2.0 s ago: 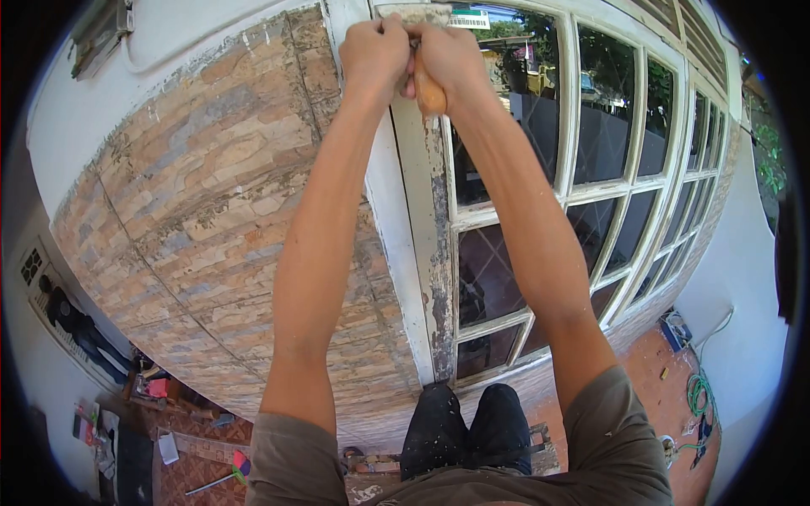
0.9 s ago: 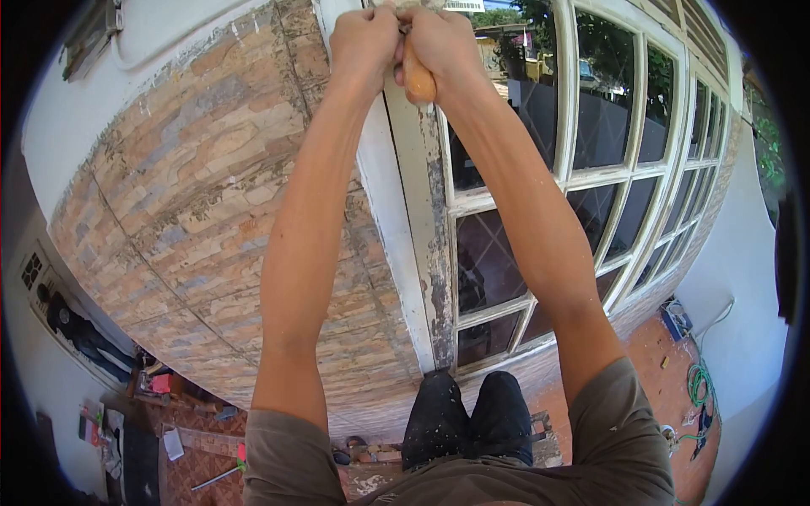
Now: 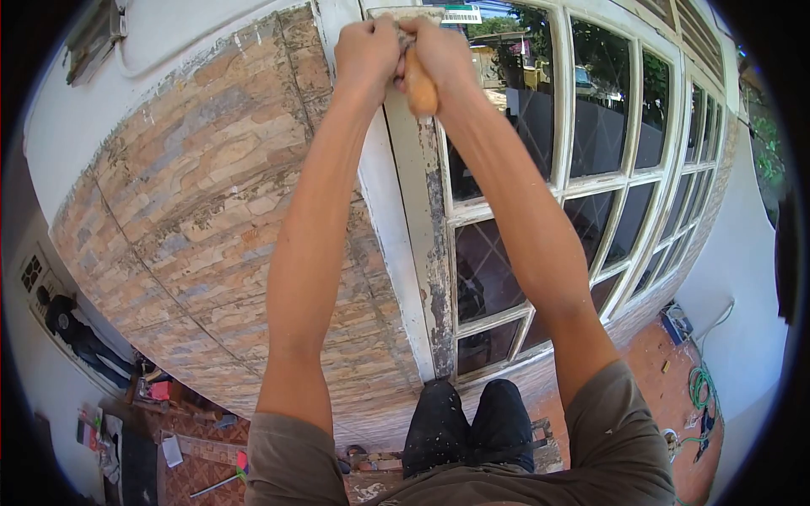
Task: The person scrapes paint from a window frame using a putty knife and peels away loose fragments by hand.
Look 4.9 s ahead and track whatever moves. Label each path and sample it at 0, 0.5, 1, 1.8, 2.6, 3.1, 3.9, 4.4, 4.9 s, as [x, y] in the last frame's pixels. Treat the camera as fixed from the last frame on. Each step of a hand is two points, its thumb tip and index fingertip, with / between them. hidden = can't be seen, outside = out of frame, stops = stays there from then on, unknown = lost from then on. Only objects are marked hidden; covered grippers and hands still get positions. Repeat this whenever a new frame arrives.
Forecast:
putty knife with wooden handle: [413, 58] [406, 43] [419, 81] [410, 63] [381, 66] [379, 54] stops
left hand: [392, 15]/[400, 35] [382, 1]/[390, 20] [399, 35]/[405, 59] [391, 18]/[396, 40] [371, 40]/[387, 84] [367, 45]/[370, 78] [371, 43]/[370, 80] [365, 45]/[373, 84] [363, 48]/[370, 85]
right hand: [411, 23]/[395, 32] [405, 7]/[389, 24] [418, 45]/[404, 55] [412, 25]/[396, 41] [409, 101]/[405, 54] [406, 87]/[405, 39] [410, 83]/[410, 40] [408, 81]/[410, 38] [395, 86]/[409, 40]

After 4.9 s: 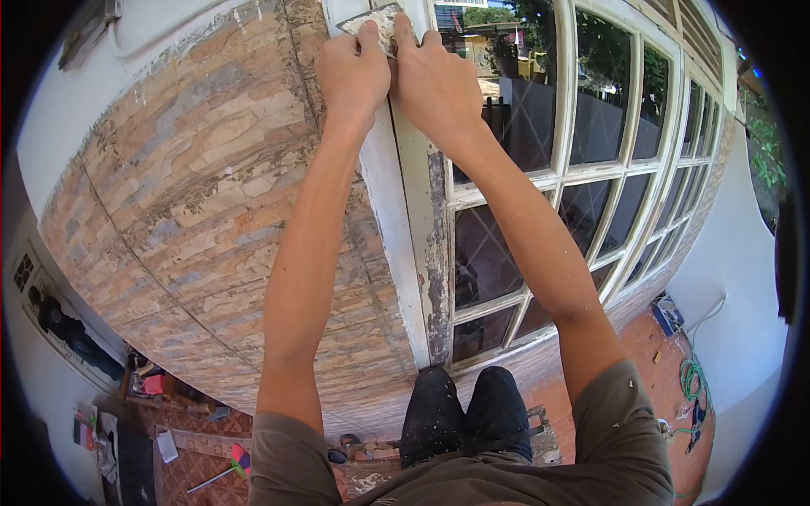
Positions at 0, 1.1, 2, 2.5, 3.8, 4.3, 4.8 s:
putty knife with wooden handle: [385, 33] [388, 31] [389, 26] [385, 21] [381, 9] outside [672, 338]
left hand: [369, 25]/[375, 63] [374, 18]/[375, 56] [376, 15]/[381, 56] [372, 10]/[379, 45] [364, 2]/[378, 36] outside/[382, 25] [474, 147]/[472, 143]
right hand: [400, 64]/[416, 19] [392, 56]/[409, 13] [397, 47]/[401, 7] [389, 41]/outside [385, 31]/outside [396, 24]/outside [675, 331]/[666, 321]

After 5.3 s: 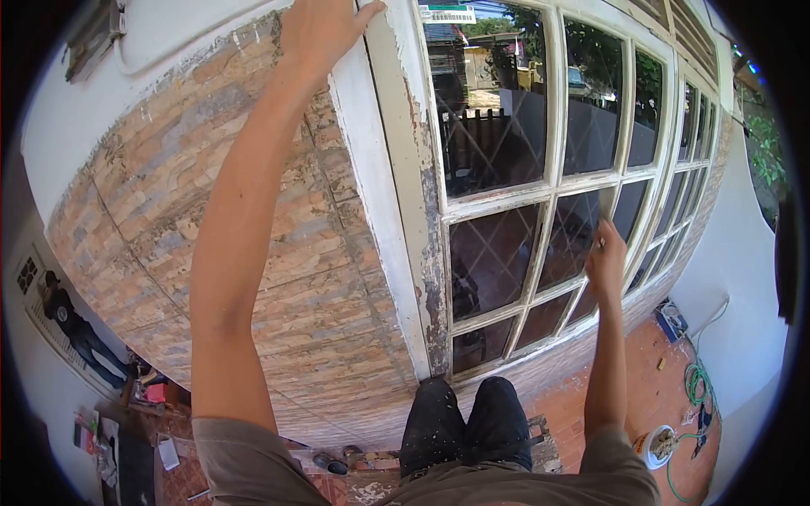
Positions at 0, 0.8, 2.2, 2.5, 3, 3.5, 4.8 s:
putty knife with wooden handle: [605, 213] [401, 34] [400, 24] [392, 21] [390, 20] [389, 19] [430, 53]
left hand: outside [366, 13]/[348, 3] [355, 2]/outside [351, 10]/outside [353, 13]/[342, 3] unknown
right hand: [602, 232]/[604, 212] [392, 49]/[415, 6] [388, 39]/[421, 12] [380, 33]/[414, 8] [385, 25]/[396, 23] [379, 26]/[399, 18] [431, 81]/[447, 34]

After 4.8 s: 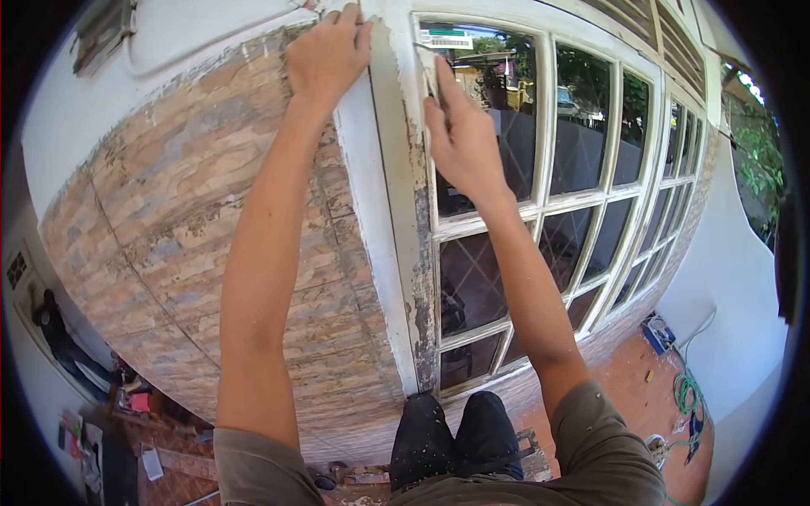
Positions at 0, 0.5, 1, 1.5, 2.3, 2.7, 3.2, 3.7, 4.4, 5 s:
putty knife with wooden handle: [430, 78] [396, 57] [373, 52] [372, 58] [365, 49] [367, 50] [367, 47] [377, 47] [370, 52] [361, 58]
left hand: [373, 23]/[356, 20] [370, 25]/[348, 26] [341, 14]/[332, 27] [358, 27]/[345, 39] [345, 18]/[337, 32] [348, 20]/[339, 35] [347, 17]/[340, 32] [357, 19]/[344, 31] [356, 21]/[347, 32] [350, 24]/[340, 38]
right hand: [430, 105]/[447, 61] [397, 87]/[409, 50] [377, 84]/[395, 47] [377, 80]/[396, 43] [369, 74]/[387, 48] [367, 80]/[390, 44] [380, 77]/[398, 41] [379, 80]/[402, 41] [362, 89]/[396, 51] [345, 92]/[387, 57]

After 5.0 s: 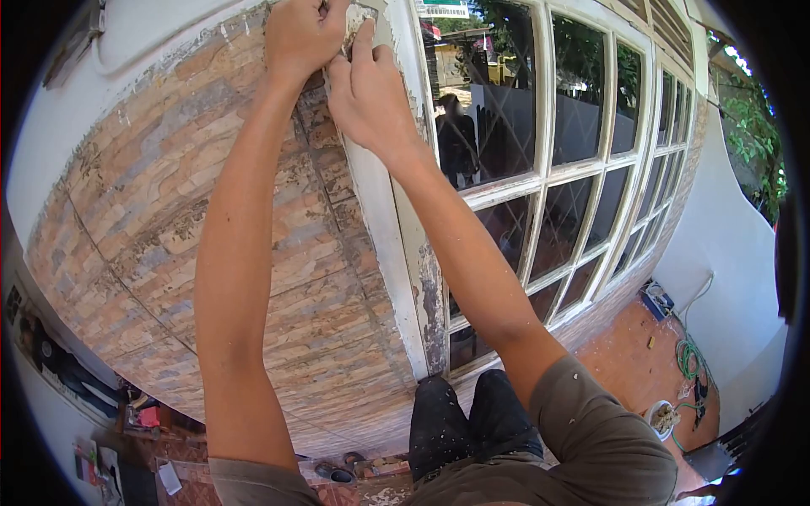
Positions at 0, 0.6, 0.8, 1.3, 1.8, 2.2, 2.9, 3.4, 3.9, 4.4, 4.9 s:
putty knife with wooden handle: [354, 28] [360, 34] [357, 33] [362, 33] [365, 38] [368, 39] [372, 33] [375, 29] [383, 19] [400, 19] [394, 21]
left hand: outside/[329, 9] outside/[329, 7] outside/[329, 7] outside outside/[337, 12] outside/[339, 13] outside/[340, 2] outside/[339, 9] outside/[341, 7] [381, 5]/[380, 40] [384, 9]/[382, 42]
right hand: [339, 64]/[383, 26] [350, 63]/[383, 37] [348, 60]/[382, 38] [352, 64]/[389, 39] [351, 67]/[388, 39] [354, 66]/[388, 37] [366, 60]/[396, 31] [372, 55]/[396, 27] [388, 44]/[396, 12] [415, 30]/[400, 2] [407, 41]/[397, 9]

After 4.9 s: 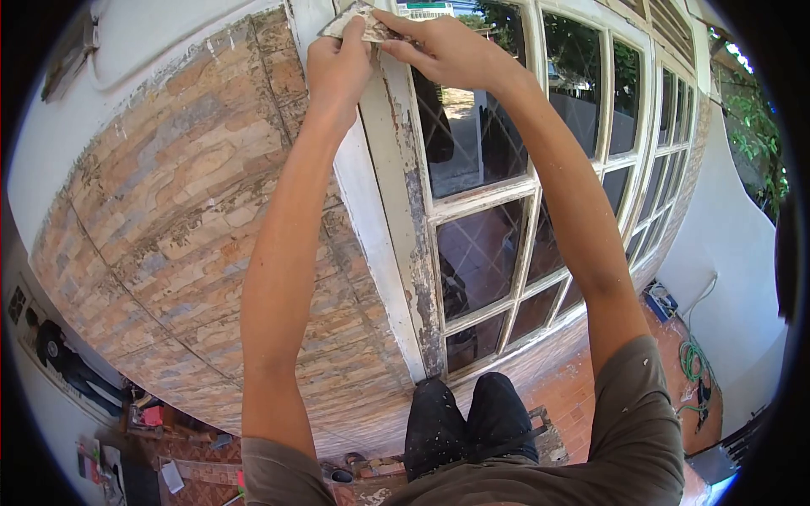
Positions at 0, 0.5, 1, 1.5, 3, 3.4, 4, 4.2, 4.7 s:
putty knife with wooden handle: [373, 29] [373, 29] [370, 21] [362, 2] [365, 28] [376, 19] [392, 19] [395, 18] [375, 7]
left hand: [362, 18]/[362, 50] [364, 13]/[364, 47] [359, 5]/[360, 38] outside/[350, 17] [351, 20]/[368, 55] [359, 8]/[378, 38] [377, 5]/[389, 39] [376, 7]/[384, 40] [362, 3]/[373, 23]
right hand: [386, 48]/[377, 15] [385, 48]/[378, 14] [384, 36]/[381, 2] [373, 13]/outside [381, 44]/[365, 8] [394, 32]/outside [415, 33]/[402, 3] [417, 39]/[398, 11] [381, 15]/[387, 3]

